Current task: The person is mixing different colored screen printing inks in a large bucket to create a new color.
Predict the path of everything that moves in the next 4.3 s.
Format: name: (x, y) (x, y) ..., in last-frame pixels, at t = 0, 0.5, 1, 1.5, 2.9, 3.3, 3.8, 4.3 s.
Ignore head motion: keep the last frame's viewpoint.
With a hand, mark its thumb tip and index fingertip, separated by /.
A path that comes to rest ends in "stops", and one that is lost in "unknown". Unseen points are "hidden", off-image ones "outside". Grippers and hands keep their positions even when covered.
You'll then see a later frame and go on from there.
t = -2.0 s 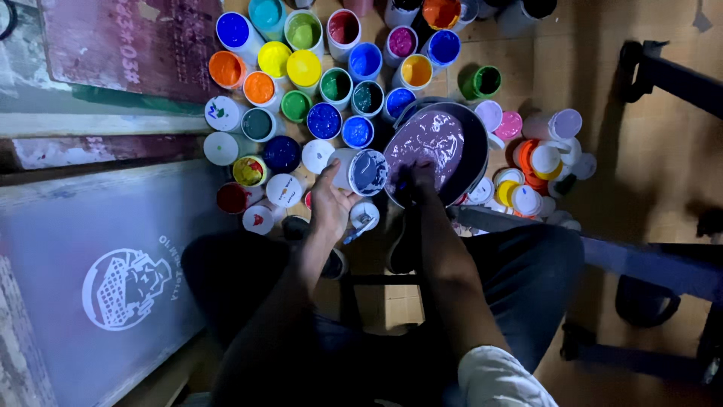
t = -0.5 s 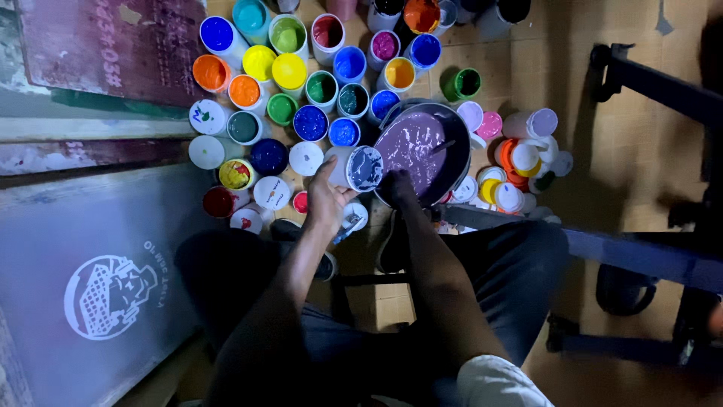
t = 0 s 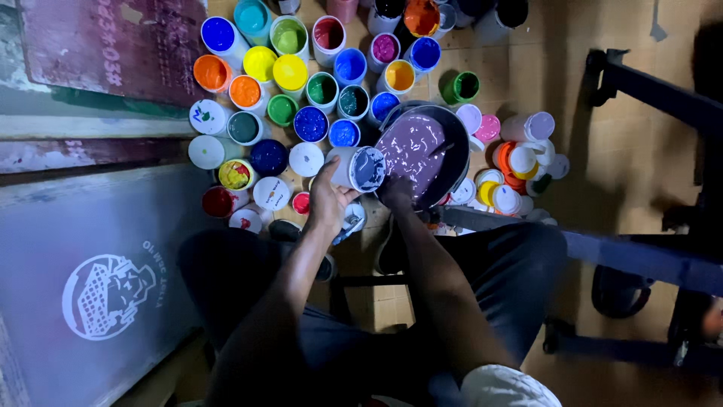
small white cup of gray-blue ink: (360, 168) (359, 170) (358, 173) (357, 178) (357, 190) (367, 189) (368, 184) (370, 180)
left hand: (337, 156)/(341, 154) (334, 158)/(336, 155) (333, 159)/(330, 163) (332, 162)/(333, 163) (336, 168)/(347, 177) (351, 170)/(356, 179) (357, 169)/(365, 183) (358, 168)/(366, 179)
right hand: (377, 184)/(388, 182) (383, 186)/(387, 189) (374, 174)/(379, 180) (389, 173)/(385, 178) (392, 166)/(389, 170) (389, 153)/(389, 153) (404, 159)/(399, 159) (382, 165)/(385, 166)

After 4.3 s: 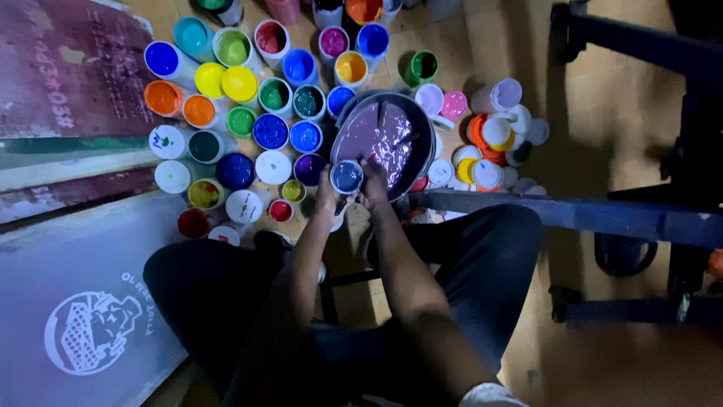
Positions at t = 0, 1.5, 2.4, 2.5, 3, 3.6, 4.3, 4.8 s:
small white cup of gray-blue ink: (346, 177) (332, 174) (359, 177) (356, 177) (343, 178) (344, 173) (339, 164) (353, 175)
red mixing spatula with dark handle: (354, 189) (350, 176) (356, 181) (356, 182) (359, 185) (357, 183) (352, 169) (351, 170)
left hand: (331, 167)/(341, 177) (318, 160)/(336, 168) (345, 162)/(353, 171) (343, 166)/(349, 174) (333, 166)/(346, 177) (329, 164)/(340, 176) (328, 147)/(340, 158) (334, 159)/(339, 167)
right hand: (360, 159)/(364, 160) (361, 164)/(365, 163) (365, 154)/(372, 157) (366, 158)/(370, 162) (377, 140)/(376, 141) (370, 145)/(366, 148) (375, 141)/(372, 138) (358, 148)/(360, 154)

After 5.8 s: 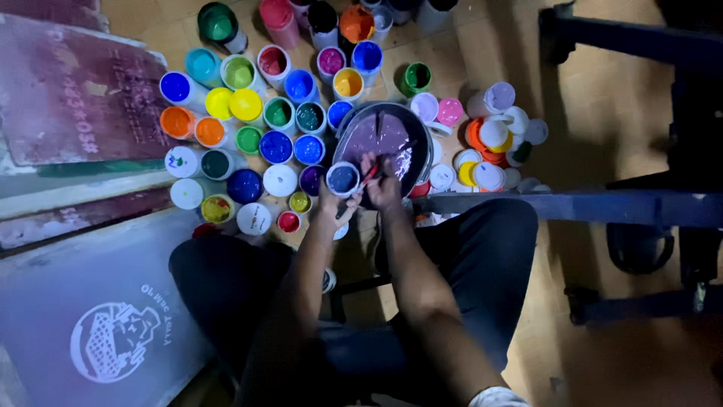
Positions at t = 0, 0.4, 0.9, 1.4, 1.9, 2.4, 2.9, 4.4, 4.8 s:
small white cup of gray-blue ink: (342, 179) (344, 180) (346, 194) (347, 190) (352, 199) (306, 199) (321, 198) (340, 229) (355, 232)
red mixing spatula with dark handle: (361, 185) (365, 188) (367, 193) (372, 180) (383, 182) (413, 169) (402, 199) (385, 256) (388, 266)
left hand: (323, 171)/(353, 178) (331, 168)/(352, 182) (337, 180)/(352, 192) (330, 178)/(356, 183) (328, 189)/(351, 194) (279, 198)/(307, 195) (295, 187)/(323, 188) (315, 216)/(325, 197) (330, 218)/(344, 204)
right hand: (383, 157)/(378, 155) (393, 150)/(390, 152) (401, 147)/(398, 155) (379, 188)/(374, 192) (371, 196)/(373, 201) (415, 183)/(415, 173) (402, 193)/(404, 169) (387, 230)/(381, 267) (386, 240)/(385, 275)

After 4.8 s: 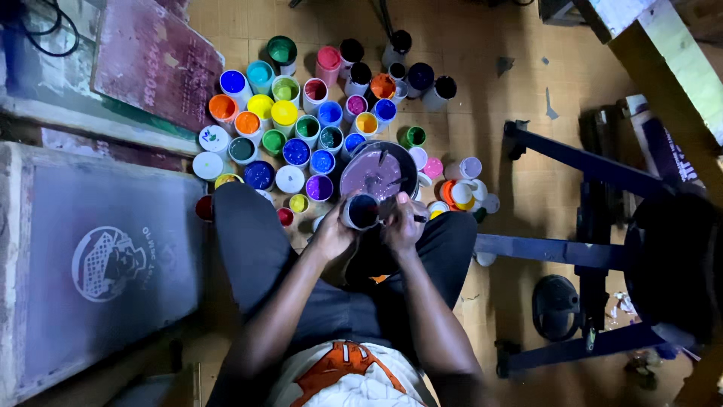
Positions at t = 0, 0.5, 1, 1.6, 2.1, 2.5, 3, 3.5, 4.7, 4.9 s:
red mixing spatula with dark handle: (395, 216) (392, 223) (394, 211) (382, 222) (398, 221) (390, 226) (396, 219) (396, 217) (386, 218) (396, 214)
left hand: (346, 194)/(357, 188) (343, 198)/(352, 189) (348, 195)/(363, 196) (358, 197)/(366, 207) (355, 203)/(363, 215) (354, 201)/(363, 214) (347, 196)/(360, 209) (347, 193)/(359, 207) stops
right hand: (401, 194)/(390, 226) (383, 205)/(382, 237) (394, 189)/(390, 217) (372, 211)/(378, 235) (393, 207)/(394, 233) (385, 214)/(384, 239) (392, 208)/(385, 231) (398, 197)/(387, 223) (384, 202)/(379, 231) (399, 193)/(392, 222)

